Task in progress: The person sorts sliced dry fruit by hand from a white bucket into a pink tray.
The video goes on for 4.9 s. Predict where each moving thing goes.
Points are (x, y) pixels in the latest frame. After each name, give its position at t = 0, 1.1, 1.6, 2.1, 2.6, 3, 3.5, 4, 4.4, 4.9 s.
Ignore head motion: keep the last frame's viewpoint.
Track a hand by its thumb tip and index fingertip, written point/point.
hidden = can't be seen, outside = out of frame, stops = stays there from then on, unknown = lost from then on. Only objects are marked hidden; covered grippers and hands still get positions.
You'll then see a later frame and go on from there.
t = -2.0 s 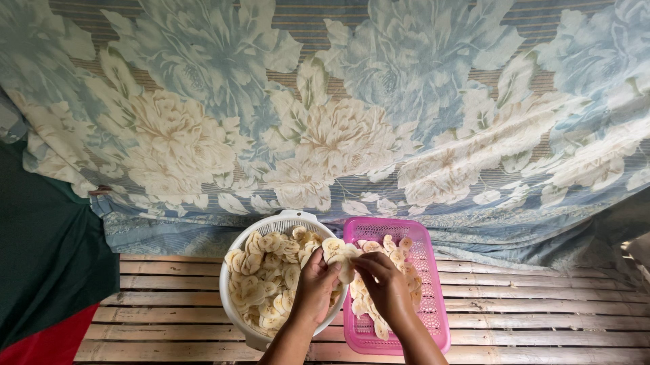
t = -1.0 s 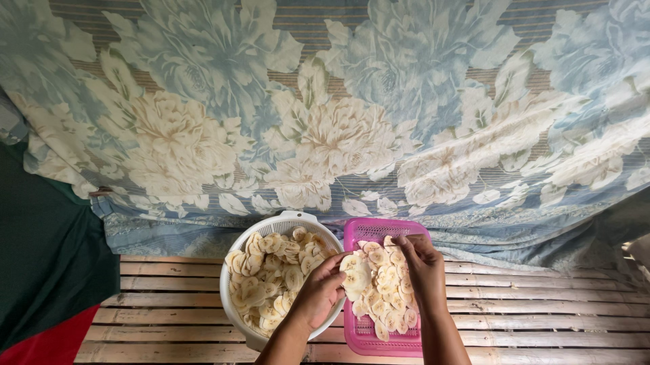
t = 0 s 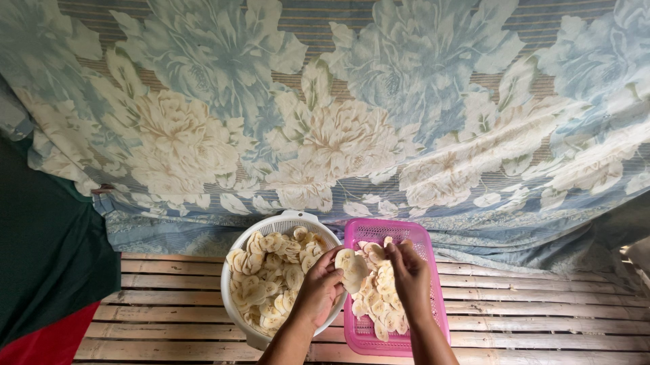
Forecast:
clump of banana slices: (350, 269) (355, 271) (346, 262) (342, 257) (350, 259) (338, 257) (348, 250) (348, 259) (345, 250) (342, 259)
left hand: (342, 271)/(345, 248) (348, 286)/(349, 246) (345, 269)/(339, 245) (342, 271)/(333, 244) (347, 279)/(341, 246) (329, 265)/(322, 238) (345, 286)/(331, 234) (336, 269)/(327, 240) (337, 275)/(324, 235) (341, 267)/(330, 242)
right hand: (389, 249)/(382, 247) (386, 258)/(385, 247) (357, 274)/(353, 262) (370, 259)/(367, 252) (355, 264)/(359, 250) (389, 255)/(389, 248) (347, 276)/(347, 260) (386, 252)/(383, 246) (342, 274)/(344, 262) (359, 267)/(355, 260)

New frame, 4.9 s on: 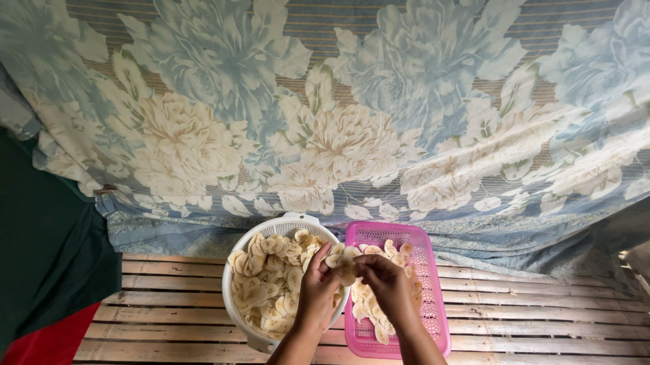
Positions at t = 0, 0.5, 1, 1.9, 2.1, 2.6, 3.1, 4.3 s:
clump of banana slices: (343, 261) (342, 256) (335, 253) (342, 262) (341, 263) (340, 262) (345, 270) (366, 253)
left hand: (343, 268)/(331, 243) (336, 265)/(326, 242) (324, 258)/(322, 242) (337, 268)/(336, 248) (336, 267)/(335, 248) (337, 270)/(339, 250) (348, 273)/(353, 262) (360, 257)/(368, 241)
right hand: (360, 268)/(356, 262) (354, 274)/(356, 254) (379, 262)/(380, 256) (373, 263)/(371, 261) (400, 250)/(393, 251) (381, 275)/(380, 262) (389, 279)/(389, 273) (404, 245)/(398, 247)

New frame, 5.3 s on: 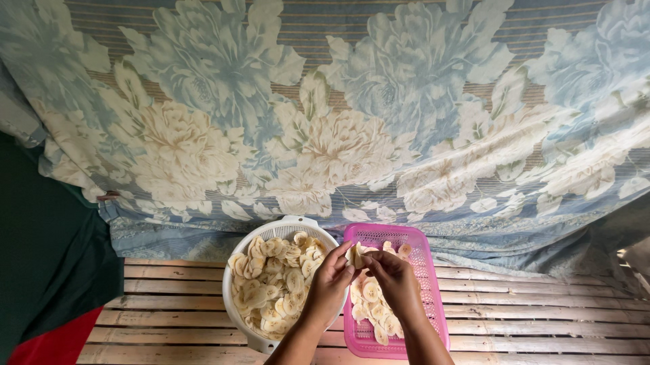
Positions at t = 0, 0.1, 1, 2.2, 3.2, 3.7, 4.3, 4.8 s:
clump of banana slices: hidden hidden hidden hidden hidden hidden (292, 240) (331, 266)
left hand: (352, 266)/(353, 242) (353, 263)/(354, 245) (337, 260)/(341, 257) (342, 260)/(340, 244) (352, 264)/(349, 250) (296, 260)/(318, 241) (288, 241)/(293, 231) (333, 261)/(339, 254)
right hand: (367, 260)/(362, 257) (365, 261)/(361, 257) (365, 262)/(363, 249) (364, 257)/(362, 252) (384, 237)/(384, 235) (394, 250)/(391, 252) (395, 253)/(392, 254) (340, 263)/(336, 248)

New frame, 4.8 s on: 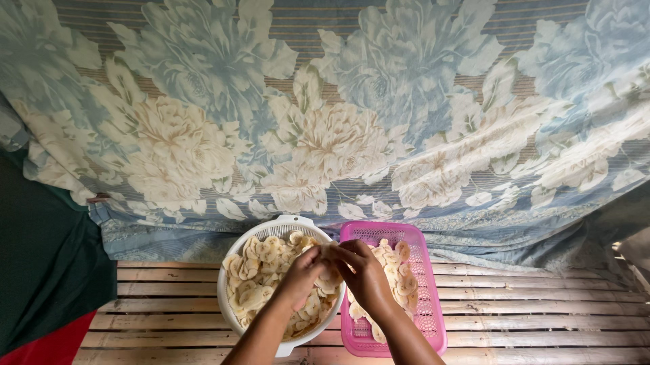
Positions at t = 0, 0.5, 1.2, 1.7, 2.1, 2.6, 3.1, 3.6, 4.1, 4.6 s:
clump of banana slices: (327, 266) (336, 276) (339, 279) (341, 286) (337, 273) (340, 278) (342, 284) (340, 283) (339, 272) (339, 275)
left hand: (329, 261)/(335, 254) (335, 264)/(337, 266) (340, 264)/(345, 264) (344, 269)/(349, 269) (333, 260)/(340, 257) (335, 264)/(343, 263) (340, 267)/(349, 267) (337, 268)/(348, 262) (344, 271)/(344, 252) (336, 279)/(341, 253)
right hand: (335, 263)/(332, 248) (347, 264)/(342, 256) (348, 271)/(343, 256) (349, 270)/(347, 254) (365, 262)/(361, 247) (376, 250)/(372, 250) (355, 282)/(349, 269) (384, 250)/(382, 252) (350, 280)/(353, 275) (365, 267)/(365, 254)

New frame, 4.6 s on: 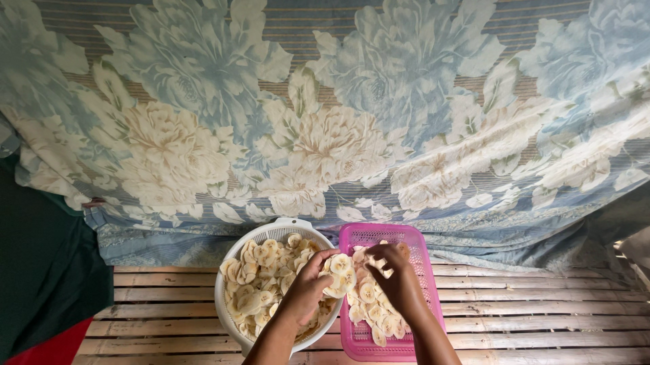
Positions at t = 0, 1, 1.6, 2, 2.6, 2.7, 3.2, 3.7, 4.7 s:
clump of banana slices: (338, 275) (340, 273) (338, 263) (339, 259) (346, 269) (345, 268) (335, 267) stops
left hand: (335, 279)/(340, 253) (332, 284)/(338, 248) (326, 275)/(330, 239) (340, 275)/(332, 239) (344, 272)/(340, 247) (340, 269)/(339, 248) (328, 261)/(333, 250) (331, 262)/(336, 249) (326, 263)/(330, 246)
right hand: (364, 266)/(364, 253) (379, 250)/(377, 243) (362, 262)/(360, 263) (350, 269)/(352, 264) (373, 244)/(369, 241) (379, 237)/(378, 230) (361, 265)/(360, 262) (344, 284)/(347, 266) (343, 283)/(353, 276)

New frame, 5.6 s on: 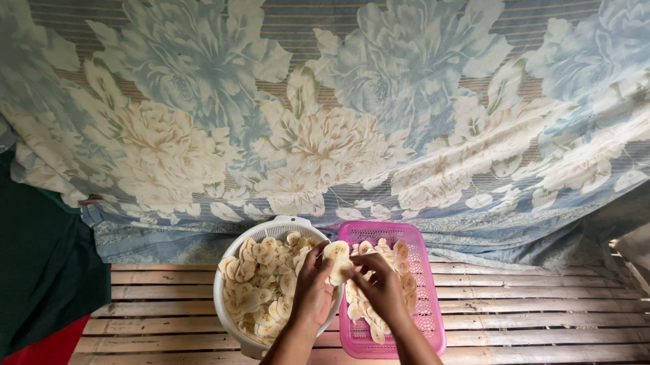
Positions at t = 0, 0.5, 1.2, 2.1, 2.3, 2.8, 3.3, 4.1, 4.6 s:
left hand: (330, 259)/(329, 243) (324, 262)/(322, 241) (341, 276)/(344, 249) (346, 274)/(337, 239) (346, 276)/(339, 241) (334, 267)/(331, 241) (348, 275)/(346, 246) (343, 267)/(341, 242) (331, 261)/(329, 239)
right hand: (348, 274)/(350, 263) (358, 275)/(359, 271) (350, 262)/(352, 252) (343, 272)/(351, 258) (345, 270)/(350, 257) (391, 242)/(386, 241) (350, 265)/(354, 251) (358, 267)/(359, 252) (358, 266)/(358, 256)

